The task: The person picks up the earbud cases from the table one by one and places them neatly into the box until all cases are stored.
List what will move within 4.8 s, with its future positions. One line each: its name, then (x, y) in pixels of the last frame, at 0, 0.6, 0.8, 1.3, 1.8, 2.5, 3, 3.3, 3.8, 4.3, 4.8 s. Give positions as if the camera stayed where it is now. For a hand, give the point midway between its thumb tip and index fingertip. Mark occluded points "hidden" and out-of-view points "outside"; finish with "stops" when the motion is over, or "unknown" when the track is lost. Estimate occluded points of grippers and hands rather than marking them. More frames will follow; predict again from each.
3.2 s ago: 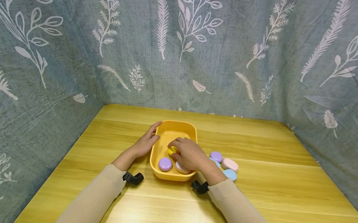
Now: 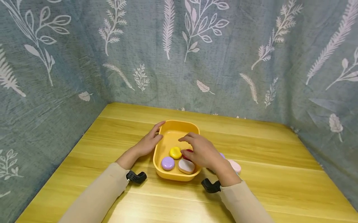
oval light blue earbud case: (216, 166) (216, 166) (216, 166) (216, 166) (216, 166) (216, 166) (212, 165) (212, 165) (210, 161) (210, 155) (211, 149)
right hand: (184, 145) (193, 145) (197, 145) (207, 147) (210, 154) (211, 161) (211, 163) (211, 163) (208, 158) (209, 152) (209, 147)

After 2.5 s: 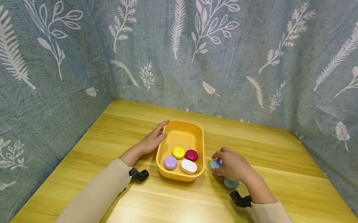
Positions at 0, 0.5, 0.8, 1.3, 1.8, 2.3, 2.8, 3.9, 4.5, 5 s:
oval light blue earbud case: (216, 167) (216, 167) (215, 166) (214, 163) (214, 156) (215, 151) (214, 147) (208, 140) (202, 137) (197, 137)
right hand: (215, 163) (215, 164) (214, 165) (212, 160) (213, 153) (214, 149) (213, 144) (207, 137) (201, 135) (197, 135)

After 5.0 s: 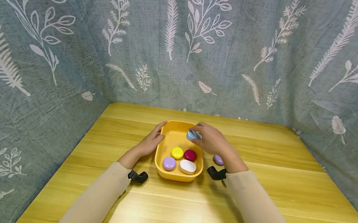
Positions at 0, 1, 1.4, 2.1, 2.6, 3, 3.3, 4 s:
oval light blue earbud case: (194, 136) (190, 137) (190, 139) (190, 140) stops
right hand: (193, 134) (190, 137) (190, 138) (189, 140) stops

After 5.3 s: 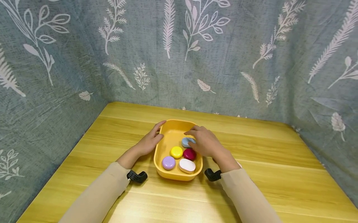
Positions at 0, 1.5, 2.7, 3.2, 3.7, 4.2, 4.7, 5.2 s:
right hand: (190, 138) (199, 138) (214, 144) (217, 150) (218, 152) (218, 156) (217, 155) (216, 153)

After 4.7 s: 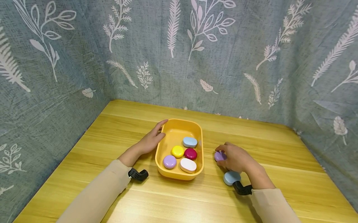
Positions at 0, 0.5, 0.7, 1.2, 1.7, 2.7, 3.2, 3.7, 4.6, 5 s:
round purple earbud case: (220, 157) (219, 154) (219, 153) (216, 151) (213, 145) (206, 137) (201, 134) (195, 131) (188, 130) (185, 131)
right hand: (219, 155) (218, 153) (217, 152) (215, 149) (213, 145) (206, 137) (201, 134) (195, 132) (188, 131) (186, 131)

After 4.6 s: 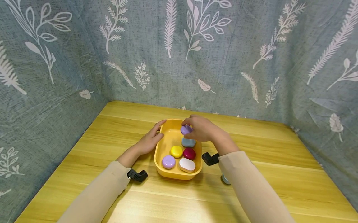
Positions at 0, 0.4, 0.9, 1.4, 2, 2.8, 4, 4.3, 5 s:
round purple earbud case: (186, 130) (184, 131) (180, 133) (176, 134) (169, 140) (166, 144) (165, 148) stops
right hand: (187, 131) (184, 131) (180, 133) (177, 134) (171, 139) (169, 143) (169, 146) (169, 143) (172, 140)

